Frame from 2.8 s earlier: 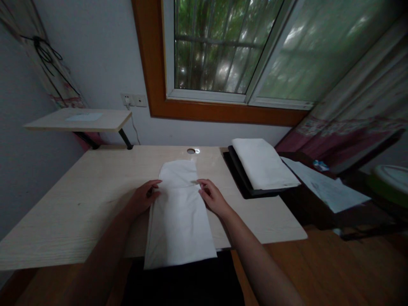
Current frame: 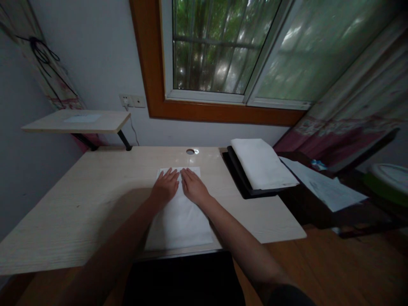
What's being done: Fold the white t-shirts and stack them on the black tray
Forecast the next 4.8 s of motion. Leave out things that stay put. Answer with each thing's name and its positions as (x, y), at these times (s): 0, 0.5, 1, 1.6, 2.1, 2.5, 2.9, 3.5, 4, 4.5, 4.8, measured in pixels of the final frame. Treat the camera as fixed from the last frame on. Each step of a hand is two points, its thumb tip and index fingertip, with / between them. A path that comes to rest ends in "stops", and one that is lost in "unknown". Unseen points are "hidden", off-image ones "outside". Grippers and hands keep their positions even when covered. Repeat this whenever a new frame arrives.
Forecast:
left hand: (175, 183)/(180, 174) (160, 182)/(162, 173) (159, 175)/(157, 174) (158, 169)/(157, 167) (161, 171)/(164, 164) (174, 182)/(176, 173) (165, 179)/(165, 170) (155, 189)/(159, 178) (163, 203)/(164, 189) unknown
right hand: (185, 182)/(182, 171) (195, 183)/(196, 173) (196, 183)/(195, 174) (194, 187)/(191, 179) (195, 184)/(193, 175) (179, 185)/(180, 175) (188, 179)/(190, 169) (196, 183)/(196, 175) (189, 198)/(190, 184) (202, 192)/(200, 185) (196, 189)/(199, 182)

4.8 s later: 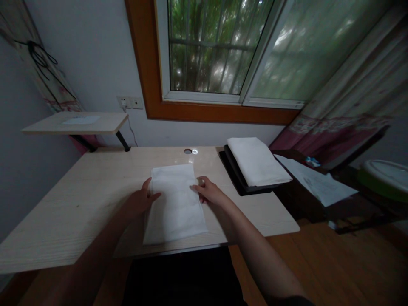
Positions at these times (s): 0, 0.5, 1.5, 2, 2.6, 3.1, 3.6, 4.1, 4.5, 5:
white t-shirt: (174, 203) (174, 203) (173, 204) (173, 202) (167, 163) (175, 196) (174, 193) (177, 199) (179, 205) (182, 199)
left hand: (159, 193)/(150, 180) (160, 194)/(155, 176) (160, 191)/(156, 176) (161, 187)/(159, 173) (155, 177)/(150, 155) (156, 203)/(157, 182) (160, 195)/(151, 177) (155, 188)/(145, 178) (162, 202)/(158, 183) (161, 188)/(159, 177)
right hand: (193, 186)/(196, 180) (190, 192)/(192, 179) (192, 192)/(188, 189) (189, 189)/(186, 182) (194, 173)/(189, 170) (194, 190)/(192, 181) unknown

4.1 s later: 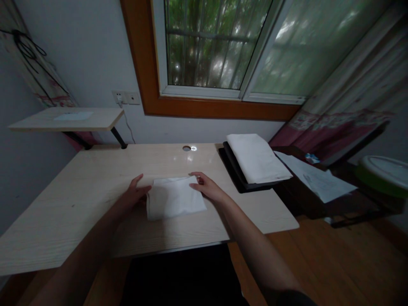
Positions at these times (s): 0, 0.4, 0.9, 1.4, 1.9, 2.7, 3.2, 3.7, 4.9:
white t-shirt: (175, 197) (178, 204) (180, 198) (180, 195) (179, 195) (176, 190) stops
left hand: (152, 186)/(142, 176) (160, 201)/(156, 181) (158, 187)/(156, 175) (156, 182)/(153, 172) (161, 190)/(165, 180) (155, 203)/(166, 195) (144, 201)/(153, 196) (171, 184)/(174, 175) (149, 177)/(152, 170)
right hand: (193, 186)/(191, 176) (194, 191)/(191, 180) (199, 183)/(198, 176) (200, 181)/(201, 171) (201, 182)/(201, 171) (184, 212)/(178, 194) (195, 211)/(189, 208) (175, 189)/(175, 177) (206, 180)/(203, 175)

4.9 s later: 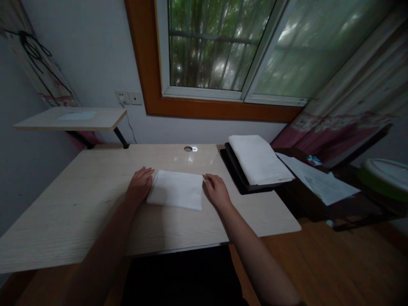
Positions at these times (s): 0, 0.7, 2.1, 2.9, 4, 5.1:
left hand: (151, 177)/(154, 170) (154, 178)/(156, 171) (153, 177)/(153, 172) (159, 181)/(164, 175) (165, 187)/(168, 176) (162, 184)/(167, 178)
right hand: (207, 181)/(204, 175) (202, 185)/(199, 179) (200, 186)/(195, 178) (201, 185)/(196, 177) (184, 185)/(186, 173) (189, 188)/(187, 176)

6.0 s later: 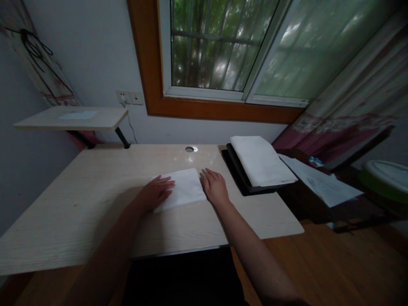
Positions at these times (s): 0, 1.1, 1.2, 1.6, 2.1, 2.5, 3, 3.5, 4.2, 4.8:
white t-shirt: (180, 189) (180, 181) (180, 181) (180, 177) (182, 179) (182, 179) (180, 186) (179, 186) (181, 187) (174, 188)
left hand: (170, 193)/(176, 187) (179, 207)/(186, 192) (181, 210)/(188, 192) (171, 197)/(182, 185) (174, 196)/(182, 188) (170, 192)/(176, 184) (160, 177)/(160, 175) (158, 174)/(153, 169) (173, 184)/(178, 177) (165, 184)/(165, 173)
right hand: (205, 178)/(201, 173) (201, 185)/(195, 179) (202, 184)/(197, 177) (208, 182)/(205, 173) (186, 195)/(182, 179) (198, 186)/(193, 180) (204, 178)/(203, 178) (200, 180)/(204, 168) (200, 178)/(196, 174) (178, 188)/(183, 174)

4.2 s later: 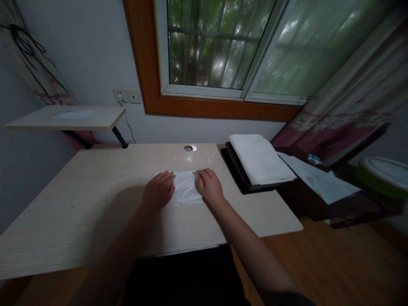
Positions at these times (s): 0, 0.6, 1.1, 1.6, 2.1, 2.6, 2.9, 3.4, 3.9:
white t-shirt: (180, 187) (173, 187) (174, 187) (176, 189) (193, 191) (195, 193) (194, 192) (187, 192) (178, 197)
left hand: (172, 184)/(177, 177) (164, 184)/(164, 173) (161, 182)/(159, 171) (156, 180)/(157, 184) (174, 199)/(172, 207) (174, 188)/(174, 195) (167, 182)/(170, 180) (170, 182)/(158, 165) (165, 181)/(155, 164)
right hand: (199, 177)/(195, 173) (178, 188)/(182, 174) (190, 194)/(189, 182) (199, 194)/(196, 192) (205, 184)/(207, 173) (202, 184)/(207, 171) (201, 183)/(203, 168) (196, 185)/(199, 163) (195, 178)/(189, 185)

